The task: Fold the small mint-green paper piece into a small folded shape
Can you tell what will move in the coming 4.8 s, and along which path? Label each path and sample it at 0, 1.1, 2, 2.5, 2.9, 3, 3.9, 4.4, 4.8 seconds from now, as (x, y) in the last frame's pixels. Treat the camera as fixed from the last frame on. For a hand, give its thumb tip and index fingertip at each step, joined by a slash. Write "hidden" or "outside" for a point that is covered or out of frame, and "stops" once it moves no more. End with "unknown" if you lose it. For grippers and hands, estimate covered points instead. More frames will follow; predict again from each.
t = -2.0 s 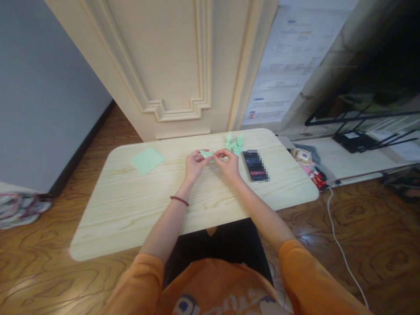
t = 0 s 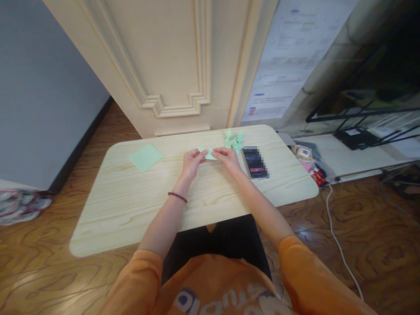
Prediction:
right hand: (211, 153)/(212, 151) (210, 154)/(211, 153) (211, 156)/(210, 155) (209, 155)/(211, 155) (211, 156)/(210, 156) (211, 155)/(211, 156) (206, 162)/(208, 158) (205, 162)/(208, 162) (206, 164)/(207, 164)

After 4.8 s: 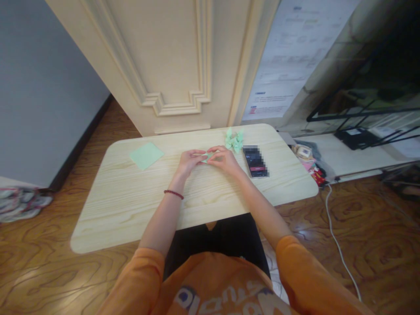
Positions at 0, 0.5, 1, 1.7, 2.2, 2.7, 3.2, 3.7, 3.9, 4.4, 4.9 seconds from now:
right hand: (207, 162)/(208, 162) (206, 160)/(203, 162) (208, 158)/(207, 159) (209, 156)/(210, 157) (210, 156)/(210, 158) (210, 156)/(211, 157) (210, 156)/(215, 153) (212, 153)/(222, 147) (212, 153)/(222, 147) (213, 150)/(220, 145) (212, 152)/(216, 143)

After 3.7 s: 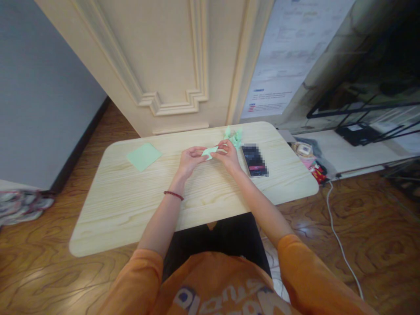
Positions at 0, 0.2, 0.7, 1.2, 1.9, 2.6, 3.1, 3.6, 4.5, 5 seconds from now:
right hand: (210, 153)/(220, 147) (211, 153)/(220, 146) (212, 150)/(218, 144) (211, 151)/(215, 143) (211, 153)/(215, 148) (210, 156)/(213, 148) (211, 153)/(211, 149) (212, 154)/(212, 150) (214, 149)/(218, 150) (211, 150)/(213, 153)

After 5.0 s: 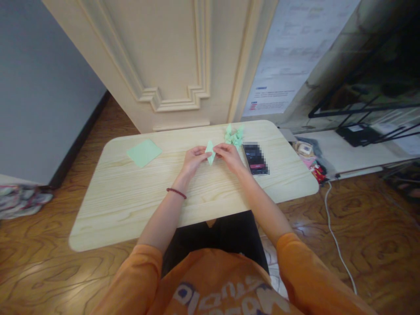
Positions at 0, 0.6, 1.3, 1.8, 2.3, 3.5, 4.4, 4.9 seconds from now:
left hand: (213, 153)/(209, 150) (212, 151)/(205, 147) (210, 148)/(204, 145) (208, 147)/(201, 145) (213, 150)/(210, 149) stops

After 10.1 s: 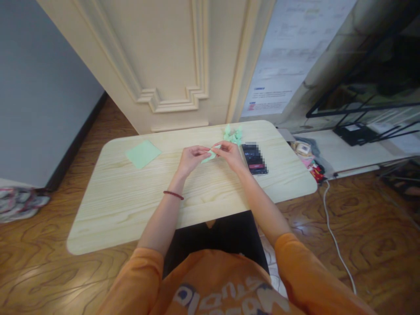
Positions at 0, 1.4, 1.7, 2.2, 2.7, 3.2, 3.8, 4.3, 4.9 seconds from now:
mint-green origami paper piece: (211, 155) (209, 151) (205, 147) (205, 148) (207, 150) stops
left hand: (213, 155)/(209, 151) (213, 152)/(208, 149) (211, 149)/(203, 147) stops

